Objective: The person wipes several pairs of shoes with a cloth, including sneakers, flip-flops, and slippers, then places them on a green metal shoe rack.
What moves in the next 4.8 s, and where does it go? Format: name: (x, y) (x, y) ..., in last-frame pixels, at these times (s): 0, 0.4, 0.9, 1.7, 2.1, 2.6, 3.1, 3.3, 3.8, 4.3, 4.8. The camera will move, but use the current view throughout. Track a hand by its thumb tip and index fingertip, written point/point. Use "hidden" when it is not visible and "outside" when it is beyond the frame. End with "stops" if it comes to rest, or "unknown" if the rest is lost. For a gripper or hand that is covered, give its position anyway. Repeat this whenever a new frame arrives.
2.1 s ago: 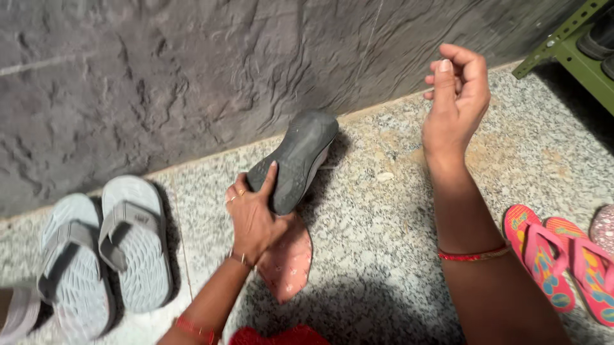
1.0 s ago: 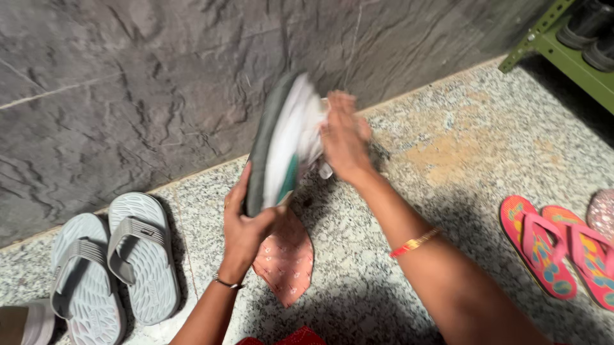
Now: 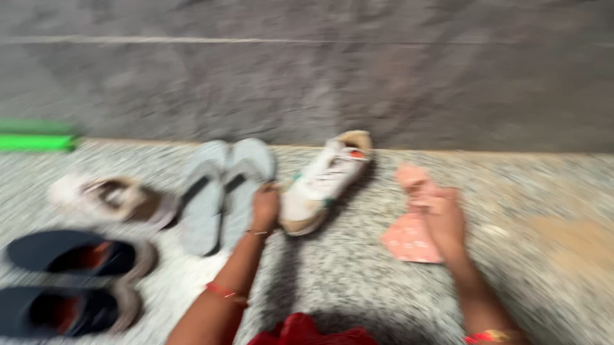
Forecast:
white sneaker with teal and tan panels: (113, 200) (113, 200) (138, 192) (296, 118) (406, 135) (476, 148) (448, 156) (437, 152) (439, 153) (436, 181) (385, 157)
pink floral cloth: (414, 218) (391, 174) (354, 170) (305, 169) (504, 153) (586, 217) (569, 90) (496, 184) (505, 147) (476, 83) (460, 243)
left hand: (274, 188)/(278, 185) (258, 181)/(257, 169) (132, 195)/(101, 212) (272, 168)/(254, 124) (355, 82)/(339, 54) (477, 74)/(479, 73) (481, 125)/(446, 83) (453, 108)/(413, 81) (461, 118)/(428, 88) (431, 166)/(438, 104) (345, 128)/(351, 98)
right hand: (422, 205)/(417, 200) (421, 180)/(428, 170) (387, 165)/(402, 153) (318, 181)/(344, 142) (446, 186)/(449, 154) (512, 171)/(507, 155) (519, 133)/(502, 139) (431, 190)/(455, 175) (445, 166)/(460, 157) (457, 117)/(451, 117) (443, 207)/(438, 217)

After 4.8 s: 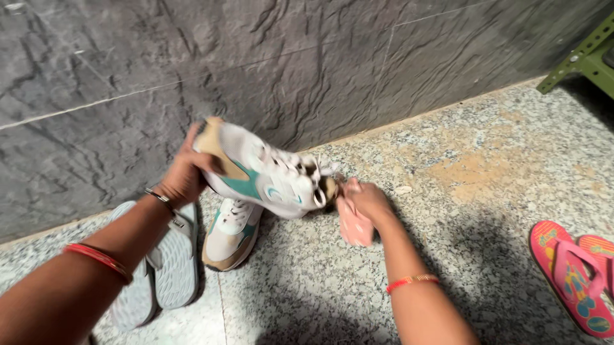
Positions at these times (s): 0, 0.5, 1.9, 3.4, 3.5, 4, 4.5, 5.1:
white sneaker with teal and tan panels: (264, 171) (207, 155) (337, 155) (381, 116) (374, 134) (364, 176) (432, 102) (397, 124)
pink floral cloth: (354, 216) (327, 275) stops
left hand: (212, 161)/(215, 132) (116, 156)/(166, 87) (353, 142)/(329, 76) (301, 115)/(302, 127) (289, 114)/(290, 126) (286, 123)/(283, 134) (272, 98)/(279, 106) (334, 75)/(331, 60)
right hand: (343, 189)/(345, 199) (326, 166)/(321, 168) (310, 159)/(370, 80) (409, 180)/(448, 98) (383, 206)/(421, 141) (376, 231)/(393, 176) (406, 184)/(472, 142) (391, 197)/(443, 136)

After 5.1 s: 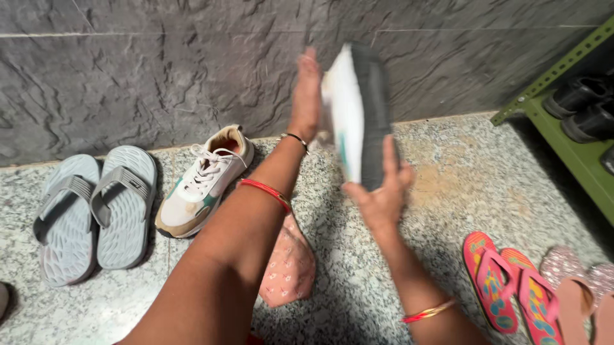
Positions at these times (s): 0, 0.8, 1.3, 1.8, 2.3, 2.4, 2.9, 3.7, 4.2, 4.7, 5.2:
white sneaker with teal and tan panels: (357, 117) (377, 120) (322, 133) (334, 134) (365, 134) (364, 130) (304, 123) (324, 116) (345, 124) (322, 89) (286, 175)
pink floral cloth: (288, 261) (288, 261) (288, 261) (288, 261) (288, 261) (288, 261) (288, 261) (292, 138) (354, 91) (346, 74) (338, 146)
left hand: (308, 60)/(308, 48) (256, 61)/(282, 60) (265, 59)/(301, 69) (281, 68)/(297, 87) (298, 102)/(316, 136) (293, 100)/(314, 130) (248, 115)/(268, 120) (292, 141)/(293, 124) (273, 133)/(303, 134) (265, 131)/(303, 127) (244, 170)/(277, 181)
right hand: (341, 182)/(394, 135) (348, 186)/(401, 144) (325, 205)/(362, 145) (357, 185)/(365, 140) (452, 113)/(409, 114) (453, 110)/(410, 109) (299, 207)/(297, 209) (290, 159)/(285, 163) (353, 117)/(337, 116) (325, 122)/(334, 119) (362, 140)/(361, 134)

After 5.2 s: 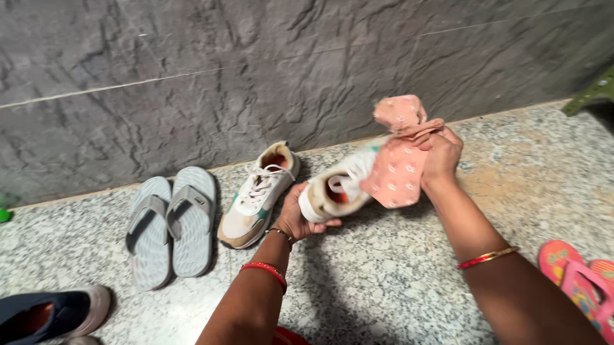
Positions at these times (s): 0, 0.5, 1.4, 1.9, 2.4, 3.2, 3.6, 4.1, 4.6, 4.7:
white sneaker with teal and tan panels: (259, 196) (262, 193) (264, 191) (268, 188) (290, 179) (371, 192) (362, 191) (362, 195) (406, 147) (426, 133)
white sneaker with teal and tan panels: (347, 184) (347, 206) (347, 206) (347, 206) (351, 214) (350, 220) stops
pink floral cloth: (401, 153) (363, 148) (232, 181) (235, 248) (273, 205) stops
left hand: (305, 180)/(337, 189) (286, 191)/(284, 199) (195, 173)/(233, 183) (284, 203)/(272, 169) (288, 184)/(287, 157) (351, 206)/(353, 165) (304, 215)/(287, 184) (362, 263)/(364, 214) (381, 162)/(353, 140) (402, 136)/(416, 140)
right hand: (426, 144)/(424, 138) (395, 134)/(394, 122) (247, 205)/(245, 190) (266, 246)/(280, 243) (370, 232)/(362, 206) (417, 266)/(385, 232) (419, 247)/(381, 229) (416, 240)/(394, 207) (458, 177)/(466, 164) (484, 159)/(492, 139)

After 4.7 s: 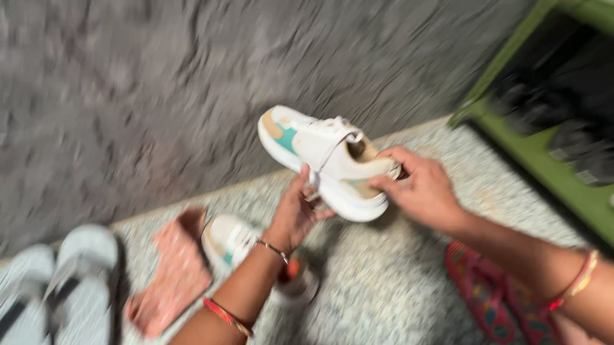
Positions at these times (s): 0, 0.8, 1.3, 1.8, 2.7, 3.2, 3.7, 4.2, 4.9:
white sneaker with teal and tan panels: (326, 161) hidden outside outside hidden hidden hidden hidden hidden
white sneaker with teal and tan panels: (257, 259) (257, 259) (257, 259) (257, 259) (257, 259) (256, 278) (257, 274) (277, 246) outside
left hand: (304, 168)/(320, 168) outside outside outside (228, 152)/(234, 158) (226, 251)/(209, 261) (237, 259)/(224, 284) (239, 230)/(253, 224) (535, 52)/(521, 48)

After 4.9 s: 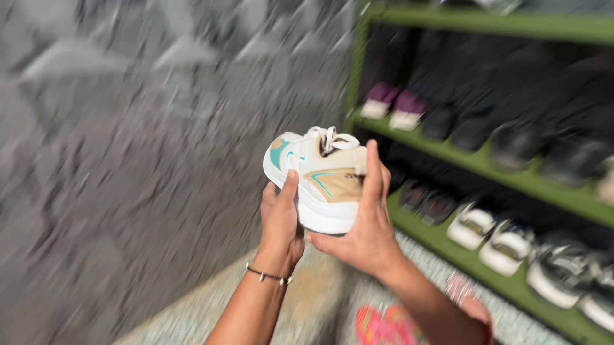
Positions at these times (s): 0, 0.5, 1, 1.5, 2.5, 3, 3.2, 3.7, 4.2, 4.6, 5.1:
white sneaker with teal and tan panels: (319, 177) outside outside outside outside outside outside hidden hidden hidden hidden
pair of pink patterned flip-flops: (386, 326) (386, 326) (386, 326) (386, 326) (386, 326) (386, 326) (386, 326) (386, 326) (386, 326) outside (410, 337)
left hand: (291, 173)/(295, 166) (319, 80)/(293, 30) (240, 41)/(247, 3) (241, 42)/(252, 3) (240, 45)/(253, 6) (239, 35)/outside (240, 39)/(250, 5) (292, 187)/(292, 136) outside/(296, 316) outside outside
right hand: (312, 233)/(380, 145) (383, 40)/outside outside outside outside (441, 1)/outside outside (398, 199)/(415, 162) (440, 343)/(448, 331) outside/(443, 344) (414, 338)/(425, 341)

